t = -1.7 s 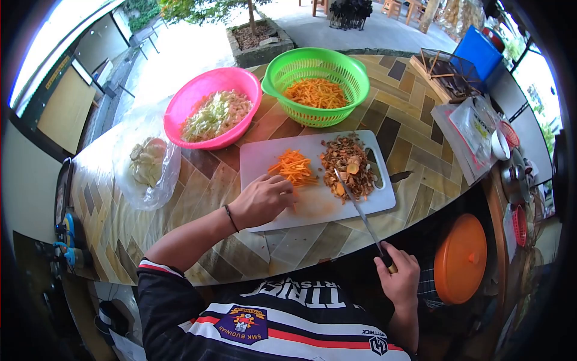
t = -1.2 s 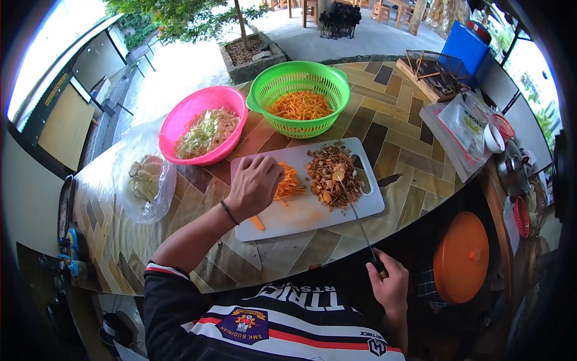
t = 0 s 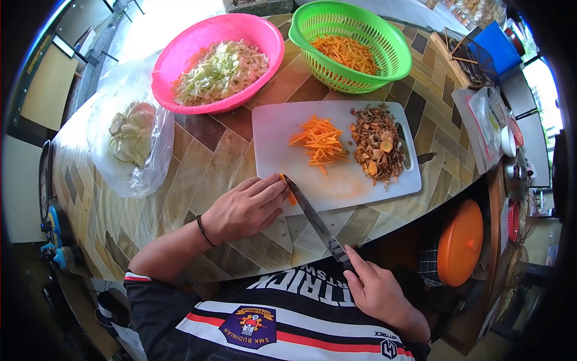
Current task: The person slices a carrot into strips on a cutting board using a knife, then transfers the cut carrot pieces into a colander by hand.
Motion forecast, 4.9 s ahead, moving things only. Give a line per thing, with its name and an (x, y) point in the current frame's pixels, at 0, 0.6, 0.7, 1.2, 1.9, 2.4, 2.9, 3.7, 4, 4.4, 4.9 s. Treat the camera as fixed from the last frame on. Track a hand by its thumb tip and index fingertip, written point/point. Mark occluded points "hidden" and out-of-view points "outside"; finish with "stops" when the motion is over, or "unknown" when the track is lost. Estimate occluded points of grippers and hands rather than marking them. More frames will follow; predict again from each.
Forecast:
kitchen knife with black handle: (318, 224) (313, 224) (312, 223) (304, 207) (348, 228) (343, 232) (328, 226) (317, 228) stops
thin carrot strip: hidden hidden hidden hidden (330, 209) (311, 146) hidden hidden hidden hidden hidden
left hand: (276, 212)/(287, 192) (277, 212)/(289, 191) (277, 212)/(290, 191) (276, 213)/(288, 193) (312, 210)/(319, 196) (313, 157)/(317, 140) (271, 211)/(283, 195) (271, 217)/(284, 192) (269, 219)/(284, 192) (264, 220)/(281, 193) (261, 218)/(281, 194)
right hand: (345, 277)/(346, 246) (335, 282)/(340, 248) (334, 282)/(339, 248) (330, 264)/(329, 229) (383, 257)/(382, 238) (373, 268)/(380, 249) (361, 273)/(364, 257) (346, 278)/(353, 264) (345, 278)/(353, 264) (345, 277)/(354, 264) (341, 279)/(354, 274)

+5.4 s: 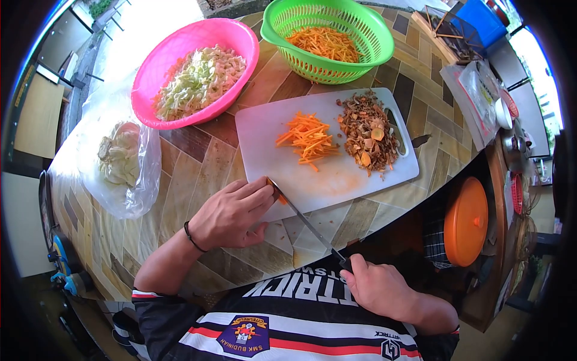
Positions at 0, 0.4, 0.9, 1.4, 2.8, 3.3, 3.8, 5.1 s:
kitchen knife with black handle: (311, 227) (303, 217) (323, 222) (342, 222) (328, 215) (323, 217) (321, 213) (320, 210)
carrot piece: (279, 194) (277, 193) (276, 194) (269, 182) (277, 185) (278, 184) (278, 185) (275, 181)
left hand: (257, 225)/(271, 199) (253, 223)/(270, 197) (257, 218)/(275, 196) (286, 203)/(298, 189) (274, 213)/(278, 191) (271, 216)/(278, 190) (267, 217)/(278, 190) (271, 219)/(283, 190)
right hand: (341, 276)/(358, 272) (332, 268)/(348, 265) (353, 267)/(368, 265) (383, 252)/(392, 242) (363, 257)/(369, 242) (364, 258)/(369, 244) (365, 254)/(370, 243) (363, 251)/(379, 244)

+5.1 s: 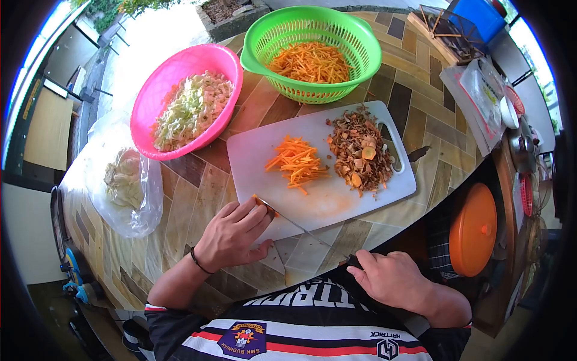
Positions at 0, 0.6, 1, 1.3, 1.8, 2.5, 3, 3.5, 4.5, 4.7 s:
kitchen knife with black handle: (308, 233) (306, 231) (306, 228) (305, 228) (304, 229) (305, 228) (303, 229) (294, 225) (345, 214) (360, 198)
left hand: (262, 241)/(271, 214) (259, 238)/(270, 214) (259, 236)/(271, 214) (259, 238)/(272, 212) (261, 241)/(270, 212) (264, 243)/(270, 212) (261, 243)/(271, 210) (262, 244)/(268, 212) (249, 196)/(252, 188) (258, 194)/(259, 186)

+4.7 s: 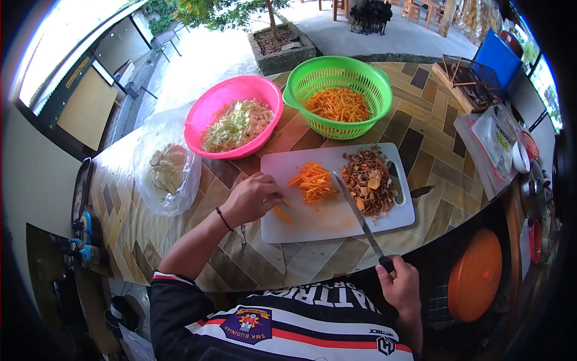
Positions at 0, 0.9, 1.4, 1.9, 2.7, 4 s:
kitchen knife with black handle: (361, 219) (334, 242) (321, 241) (315, 242) (314, 238) (328, 244)
left hand: (278, 201)/(280, 196) (280, 233)/(283, 224) (278, 235)/(282, 221) (273, 232)/(283, 219) (265, 234)/(283, 219) (267, 233)/(283, 221)
right hand: (376, 267)/(384, 263) (361, 284)/(369, 279) (350, 275)/(360, 269) (344, 277)/(359, 278) (343, 278)/(357, 277) (352, 282)/(368, 283)

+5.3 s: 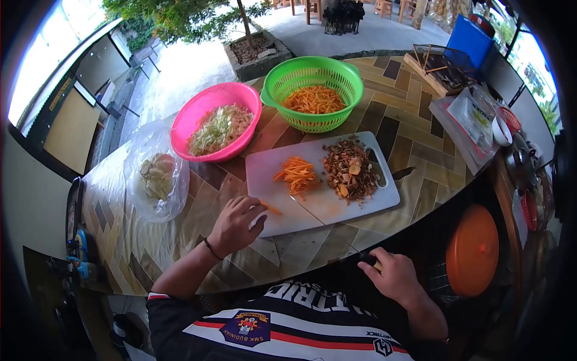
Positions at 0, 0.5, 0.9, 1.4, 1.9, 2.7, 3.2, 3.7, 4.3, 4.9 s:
kitchen knife with black handle: (329, 229) (308, 229) (303, 227) (299, 225) (300, 227) (307, 228) (318, 223) (333, 229) (311, 232) (305, 221)
carrot piece: (270, 208) (268, 206) (268, 206) (267, 207) (267, 207) (268, 206) (259, 200) (261, 202) stops
thin carrot strip: hidden hidden hidden hidden hidden hidden (293, 206) (308, 190) hidden hidden
left hand: (262, 218)/(265, 206) (266, 230)/(271, 215) (264, 229)/(273, 210) (261, 229)/(271, 213) (259, 231)/(272, 211) (262, 233)/(271, 210) (258, 211)/(263, 200) (294, 193)/(294, 187) (263, 230)/(266, 215) (265, 232)/(266, 209)
right hand: (359, 266)/(371, 259) (342, 260)/(353, 253) (338, 257)/(351, 252) (337, 256)/(354, 253) (338, 255)/(358, 248) (342, 257)/(361, 254) (360, 250)/(371, 239) (372, 254)/(385, 245) (350, 267)/(366, 260) (338, 250)/(354, 246)

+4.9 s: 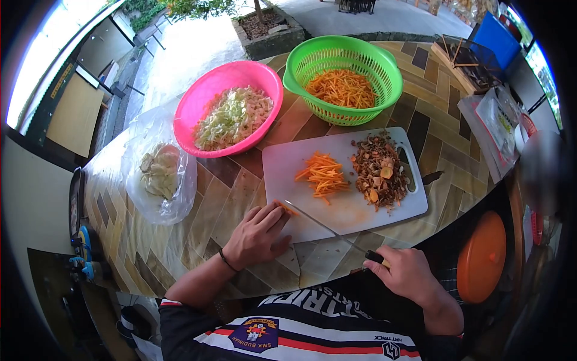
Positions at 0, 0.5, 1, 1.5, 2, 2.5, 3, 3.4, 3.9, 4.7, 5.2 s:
kitchen knife with black handle: (331, 230) (327, 228) (322, 230) (322, 232) (321, 229) (329, 229) (331, 229) (325, 219) (384, 195) (393, 189) (387, 191)
left hand: (285, 239)/(287, 214) (283, 241)/(288, 213) (281, 240)/(288, 212) (280, 239)/(285, 216) (278, 239)/(286, 215) (278, 237)/(286, 215) (280, 238)/(289, 215) (279, 236)/(288, 218) (280, 206)/(280, 198) (303, 176)/(299, 172) (345, 191)/(341, 161)
right hand: (365, 265)/(380, 259) (363, 259)/(381, 257) (358, 262)/(379, 259) (356, 265)/(377, 261) (350, 255)/(368, 251) (364, 262)/(382, 257) (368, 258)/(384, 253) (357, 246)/(372, 242) (391, 247)/(387, 252) (397, 243)/(390, 250) (395, 249)/(391, 254)

